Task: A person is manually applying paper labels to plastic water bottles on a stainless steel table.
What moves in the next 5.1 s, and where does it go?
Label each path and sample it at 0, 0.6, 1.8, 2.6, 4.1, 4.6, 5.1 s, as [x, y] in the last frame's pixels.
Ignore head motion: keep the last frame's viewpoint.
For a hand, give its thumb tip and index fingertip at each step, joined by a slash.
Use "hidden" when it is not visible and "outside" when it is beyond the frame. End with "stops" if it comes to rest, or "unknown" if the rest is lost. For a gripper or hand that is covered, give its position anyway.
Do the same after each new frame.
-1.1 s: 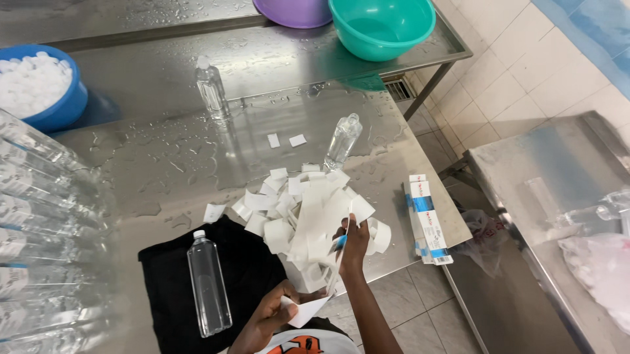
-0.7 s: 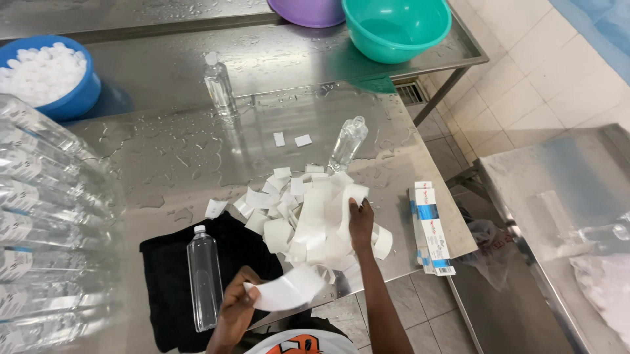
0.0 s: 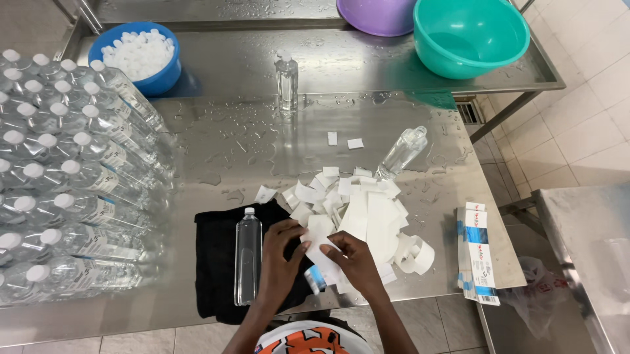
clear plastic water bottle with white cap: [248, 259] [248, 259] [248, 259] [248, 259] [248, 259] [248, 257] [242, 237]
white and blue bottle label: [320, 251] [342, 266] [324, 223] [241, 256] [255, 234] [254, 232] [247, 234]
left hand: [309, 247]/[307, 236] [335, 248]/[338, 254] [306, 251]/[299, 230] [216, 260]/[221, 257] [232, 235]/[234, 239] [237, 233]/[240, 236] [230, 225]/[237, 229]
right hand: [323, 253]/[329, 254] [341, 261]/[343, 258] [306, 265]/[321, 232] [270, 255]/[270, 254] [275, 224]/[281, 231] [270, 224]/[274, 231] [268, 215]/[266, 212]

